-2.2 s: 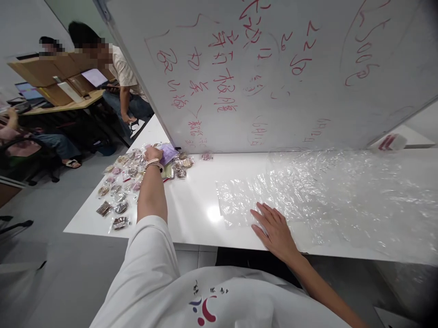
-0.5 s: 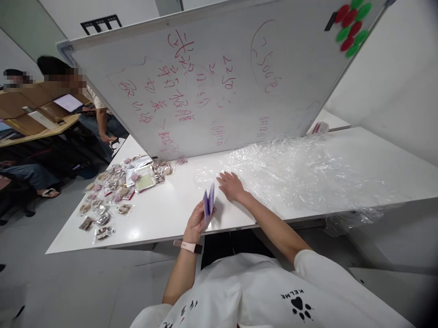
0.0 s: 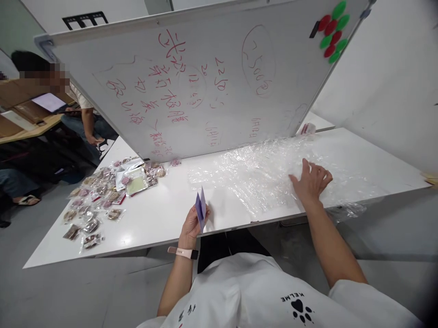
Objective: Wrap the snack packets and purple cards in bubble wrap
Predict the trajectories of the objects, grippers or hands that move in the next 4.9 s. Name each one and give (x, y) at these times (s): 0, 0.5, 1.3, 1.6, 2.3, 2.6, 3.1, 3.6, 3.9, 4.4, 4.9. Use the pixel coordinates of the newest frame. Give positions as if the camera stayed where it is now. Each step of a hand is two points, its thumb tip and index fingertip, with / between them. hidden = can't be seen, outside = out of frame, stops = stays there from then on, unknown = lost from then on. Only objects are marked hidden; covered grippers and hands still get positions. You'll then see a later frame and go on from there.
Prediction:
purple cards: hidden (201, 209) (185, 213) (160, 211) (225, 201) (225, 199) (231, 201) (228, 208) (228, 206) (222, 202) (217, 192)
clear plastic wrap sheet: (287, 175) (325, 125) (253, 189) (241, 191) (253, 207) (248, 208) (245, 207) (228, 202) (229, 202) (224, 199) (219, 191)
right hand: (295, 172)/(303, 163) (289, 135)/(285, 130) (232, 224)/(227, 215) (253, 194)/(268, 166) (291, 214)/(289, 211) (288, 215)/(284, 211) (294, 193)/(288, 185) (209, 189)/(200, 183) (228, 196)/(223, 196) (235, 210)/(224, 199) (220, 188)/(217, 181)

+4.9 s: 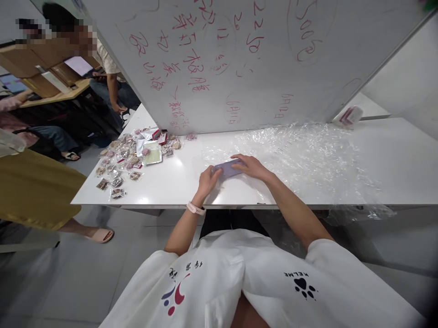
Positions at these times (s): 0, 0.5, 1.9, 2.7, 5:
purple cards: (229, 169) (230, 163) (230, 173) (220, 154) (243, 150)
clear plastic wrap sheet: (230, 170) (231, 164) (230, 173) (222, 154) (244, 150)
left hand: (221, 170)/(219, 173) (226, 171)/(225, 161) (233, 182)/(233, 161) (220, 146)/(214, 154) (223, 147)/(226, 155)
right hand: (232, 165)/(230, 158) (241, 169)/(238, 168) (229, 177)/(222, 168) (232, 159)/(232, 150) (242, 153)/(242, 149)

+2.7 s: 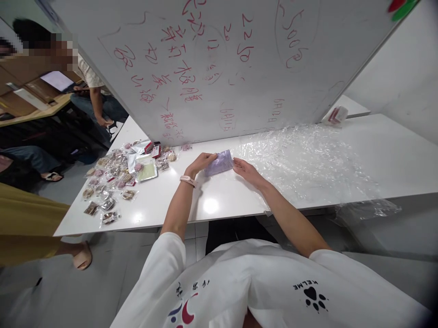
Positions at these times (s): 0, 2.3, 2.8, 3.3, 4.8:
purple cards: (219, 163) (243, 154) (294, 128) (338, 105) (331, 120)
clear plastic wrap sheet: (220, 163) (243, 154) (294, 128) (339, 104) (332, 120)
clear plastic wrap sheet: hidden (266, 156) (266, 156) (266, 156) (235, 180)
left hand: (219, 156)/(213, 164) (221, 156)/(225, 163) (227, 158)/(229, 163) (229, 157)/(230, 164) (194, 168)/(209, 172)
right hand: (233, 168)/(231, 158) (243, 162)/(242, 157) unknown

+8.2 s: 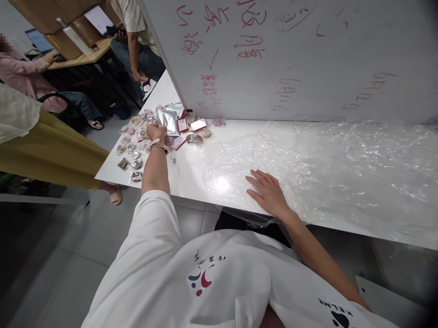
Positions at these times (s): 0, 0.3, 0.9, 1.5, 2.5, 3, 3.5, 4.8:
silver and green foil packets: (160, 111) (153, 104) (268, 187) (266, 202) (259, 195) (253, 173) (249, 170) (250, 159)
clear plastic wrap sheet: (250, 178) (250, 178) (250, 178) (249, 190) (247, 175) (244, 161) (243, 161) (244, 156)
right hand: (249, 190)/(245, 178) (254, 186)/(249, 173) (314, 186)/(301, 177) (259, 233)/(252, 238) (263, 203)/(254, 182) (264, 167)/(265, 153) (250, 177)/(250, 159) (351, 162)/(352, 145)

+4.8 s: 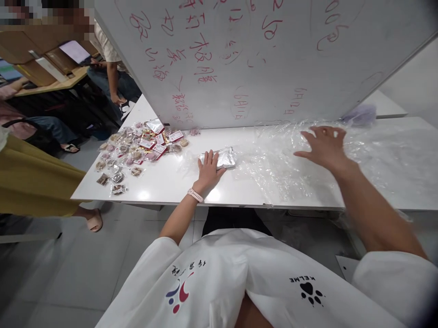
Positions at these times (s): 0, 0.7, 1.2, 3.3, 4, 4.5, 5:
silver and green foil packets: (220, 159) (214, 159) (215, 159) hidden (367, 113) stops
clear plastic wrap sheet: (222, 160) (213, 160) (216, 160) hidden (368, 112) stops
left hand: (226, 168)/(220, 152) (223, 173)/(218, 159) (222, 161)/(216, 151) (231, 181)/(231, 171) (241, 170)/(231, 158) (231, 185)/(233, 174) (222, 172)/(232, 169)
right hand: (291, 150)/(291, 138) (223, 160)/(220, 154) (224, 161)/(220, 156) unknown

